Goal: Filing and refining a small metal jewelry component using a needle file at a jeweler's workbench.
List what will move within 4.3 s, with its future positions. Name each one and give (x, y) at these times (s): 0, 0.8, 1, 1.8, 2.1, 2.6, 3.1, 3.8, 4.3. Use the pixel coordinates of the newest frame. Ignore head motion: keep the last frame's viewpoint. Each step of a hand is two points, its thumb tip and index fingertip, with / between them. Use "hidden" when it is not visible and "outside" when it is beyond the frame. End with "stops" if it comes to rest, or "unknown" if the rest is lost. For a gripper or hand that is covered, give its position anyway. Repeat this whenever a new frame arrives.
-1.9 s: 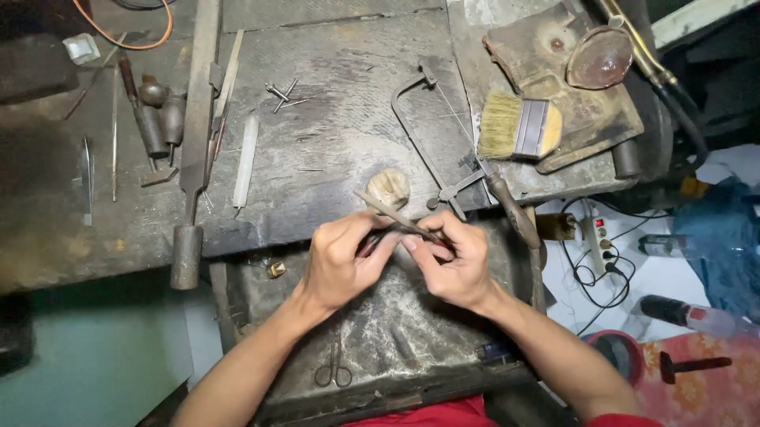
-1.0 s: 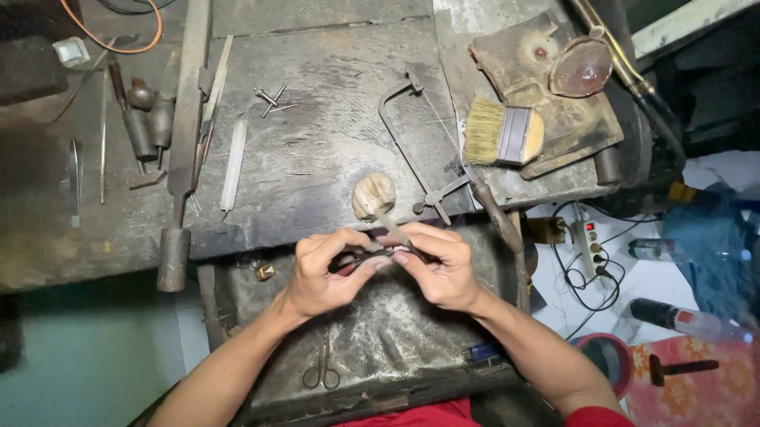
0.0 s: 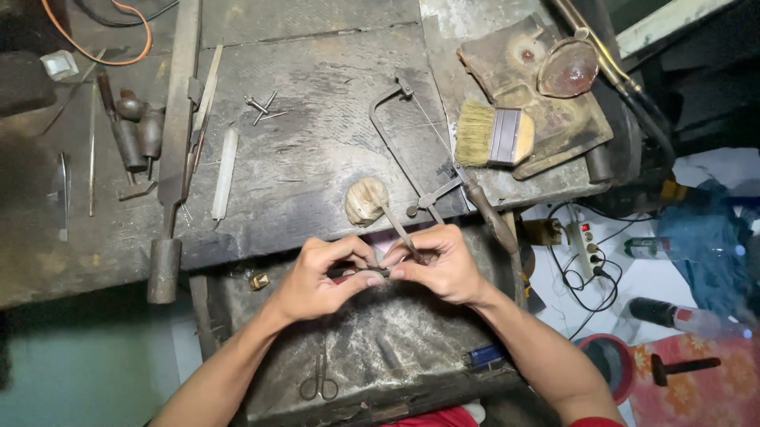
small red-handled pliers: (351, 270) (355, 272) (355, 272) (356, 272) (356, 269) (346, 241) (341, 219) (343, 209) (341, 210)
small silver jewelry piece: (387, 272) (388, 274) (392, 273) (392, 273) (390, 266) (379, 218) (378, 207) stops
left hand: (385, 272)/(379, 265) (381, 278)/(375, 269) (382, 277)/(378, 268) (386, 274)/(380, 269) (384, 269)/(378, 268) (369, 228)/(376, 221) (369, 213)/(374, 206) (371, 210)/(377, 201) (370, 208)/(376, 200)
right hand: (387, 274)/(387, 269) (389, 276)/(390, 268) (389, 276)/(392, 267) (394, 276)/(398, 266) (392, 269)/(392, 258) (423, 261)/(418, 224) (410, 281)/(409, 254) (408, 276)/(410, 250) (401, 277)/(396, 255)

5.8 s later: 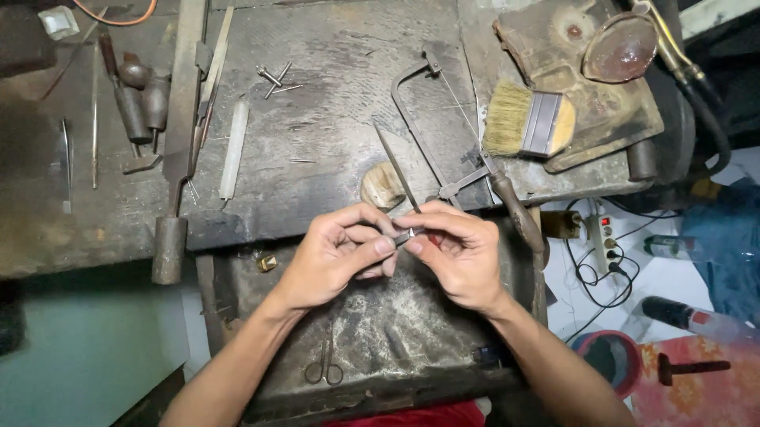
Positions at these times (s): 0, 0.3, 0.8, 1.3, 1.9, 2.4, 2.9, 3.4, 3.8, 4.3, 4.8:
red-handled needle file: (404, 184) (395, 172) (393, 177) (399, 172) (413, 230) (400, 231) (398, 216) (432, 237) (401, 218) (397, 185) (395, 177)
small red-handled pliers: (370, 244) (362, 240) (365, 239) (362, 235) (381, 202) stops
small silver jewelry piece: (410, 232) (402, 227) (401, 228) (402, 217) (394, 191) stops
left hand: (391, 242)/(398, 234) (384, 236)/(390, 230) (387, 239)/(391, 230) (390, 229)/(386, 218) (384, 196)/(373, 206) (387, 196)/(369, 211) (386, 198)/(375, 210) (384, 200)/(359, 218) (387, 201)/(362, 216) (386, 199)/(370, 216) (386, 201)/(369, 215)
right hand: (404, 239)/(399, 221) (398, 230)/(396, 217) (398, 228)/(397, 224) (407, 215)/(400, 196) (418, 270)/(420, 242) (399, 278)/(398, 248) (398, 263)/(390, 237) (429, 280)/(434, 248) (401, 262)/(406, 229) (400, 238)/(401, 204) (402, 229)/(400, 195)

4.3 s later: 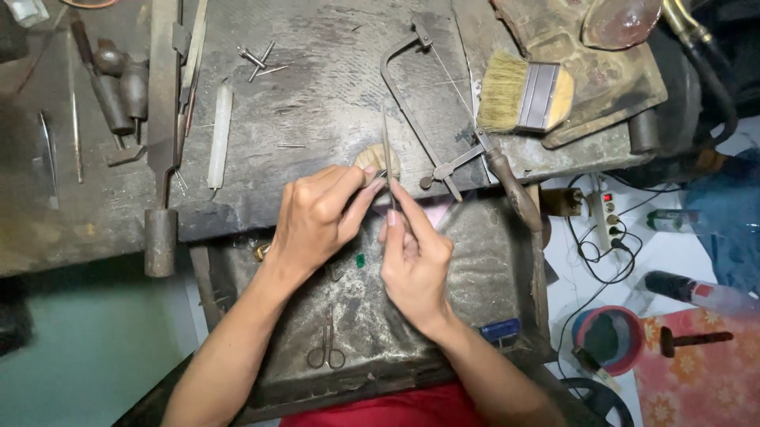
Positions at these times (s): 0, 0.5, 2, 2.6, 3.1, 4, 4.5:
red-handled needle file: (388, 166) (386, 157) (422, 140) (399, 154) (399, 154) (388, 171) (390, 176)
small red-handled pliers: (369, 183) (368, 185) (352, 197) (357, 231) (358, 229) (375, 180) (374, 180)
small silver jewelry piece: (384, 172) (383, 174) (391, 180) (405, 221) (404, 218) (384, 172) (383, 171)
left hand: (376, 181)/(361, 199) (376, 182)/(360, 198) (382, 185)/(370, 194) (389, 228)/(378, 236) (390, 227)/(377, 233) (376, 179)/(369, 189) (376, 177)/(367, 188)
right hand: (394, 220)/(393, 185) (395, 210)/(392, 176) (407, 200)/(422, 154) (399, 219)/(393, 213) (401, 216)/(393, 209) (396, 219)/(388, 192) (399, 224)/(388, 198)

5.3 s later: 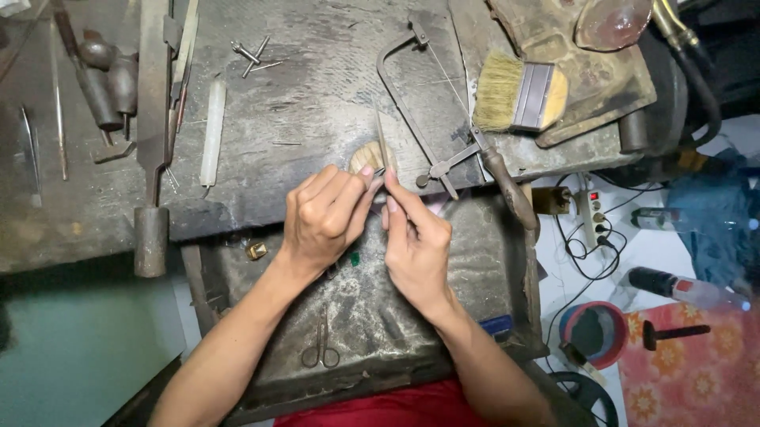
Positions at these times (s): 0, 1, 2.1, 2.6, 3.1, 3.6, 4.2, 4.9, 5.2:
red-handled needle file: (386, 164) (391, 172) (397, 211) (397, 206) (394, 204) (437, 163) (437, 174) (464, 188) (464, 190)
small red-handled pliers: (373, 178) (375, 176) (375, 175) (377, 176) (373, 178) (370, 184) (352, 229) (360, 231) (362, 230)
small silver jewelry piece: (382, 171) (386, 167) (386, 168) (386, 169) (383, 170) (383, 174) (402, 214) (401, 225) (402, 222)
left hand: (375, 179)/(367, 186) (379, 174)/(368, 187) (379, 173)/(367, 190) (380, 175)/(368, 192) (377, 177)/(363, 194) (378, 183)/(366, 201) (383, 225)/(372, 229) (383, 234)/(378, 236) (386, 232)/(378, 232)
right hand: (392, 203)/(380, 179) (400, 219)/(390, 193) (403, 252)/(391, 232) (402, 248)/(391, 230) (399, 245)/(391, 223) (406, 209)/(426, 163) (395, 224)/(394, 207) (397, 232)/(397, 218) (397, 231)/(398, 214)

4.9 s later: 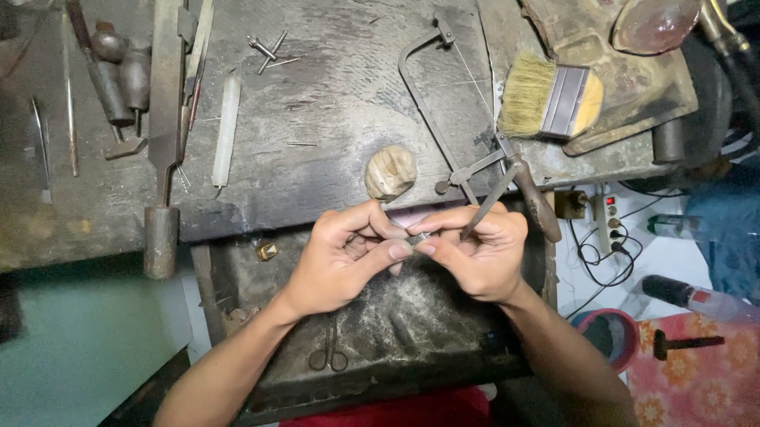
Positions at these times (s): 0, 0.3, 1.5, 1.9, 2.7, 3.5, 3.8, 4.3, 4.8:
red-handled needle file: (490, 202) (490, 203) (416, 214) (409, 198) (404, 177) (414, 207) (448, 176) (453, 148) (450, 149)
small red-handled pliers: (378, 243) (380, 242) (362, 199) (362, 197) (361, 198) (364, 196) (364, 204) (381, 232) (379, 230)
small silver jewelry piece: (422, 237) (422, 235) (401, 177) (401, 176) (401, 177) (403, 177) (416, 186) (426, 228) (431, 221)
left hand: (402, 247)/(396, 248) (405, 245)/(396, 244) (392, 184)/(396, 171) (392, 183)/(396, 174) (387, 185)/(399, 176) (391, 185)/(401, 179) (394, 190)/(405, 179) (410, 236)/(417, 221) (414, 232)/(422, 219)
right hand: (416, 244)/(417, 230) (416, 243)/(418, 226) (424, 263)/(426, 232) (419, 242)/(412, 212) (417, 219)/(402, 192) (425, 252)/(417, 229) (440, 212)/(450, 172) (425, 224)/(425, 217) (426, 222)/(428, 206)

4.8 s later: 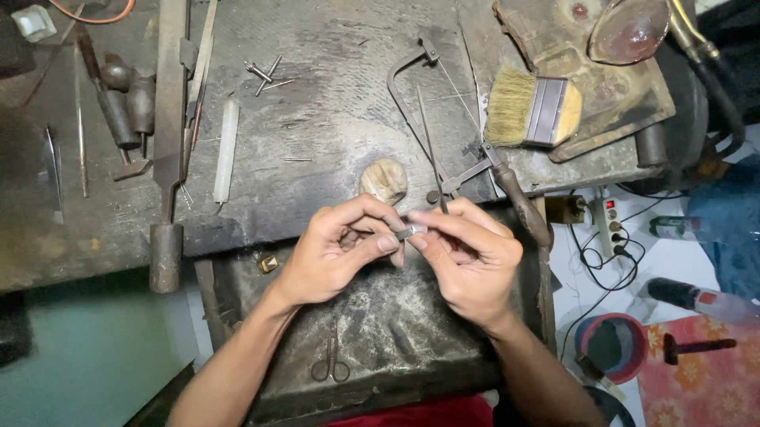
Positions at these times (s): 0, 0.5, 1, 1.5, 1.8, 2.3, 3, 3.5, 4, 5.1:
red-handled needle file: (432, 160) (407, 224) (411, 227) (422, 215) (409, 212) (400, 219) (401, 181) (409, 226) (399, 224) (403, 185)
small red-handled pliers: (368, 238) (340, 226) (339, 225) (358, 184) (357, 171) (356, 170) (356, 174) (357, 192) (356, 191) (359, 198)
small silver jewelry piece: (417, 229) (374, 202) (374, 198) (399, 175) (397, 173) (394, 173) (396, 175) (398, 184) stops
left hand: (401, 239)/(409, 227) (369, 212)/(370, 203) (368, 210)/(371, 195) (387, 182)/(389, 178) (389, 180)/(393, 174) (387, 180)/(394, 171) (386, 175)/(399, 164) (387, 189)/(394, 182) stops
right hand: (413, 230)/(414, 215) (418, 265)/(419, 229) (420, 270)/(424, 236) (433, 257)/(433, 223) (413, 262)/(417, 226) (396, 274)/(406, 230) (406, 231)/(407, 183) (412, 276)/(417, 239) (399, 271)/(402, 234) (404, 242)/(403, 204)

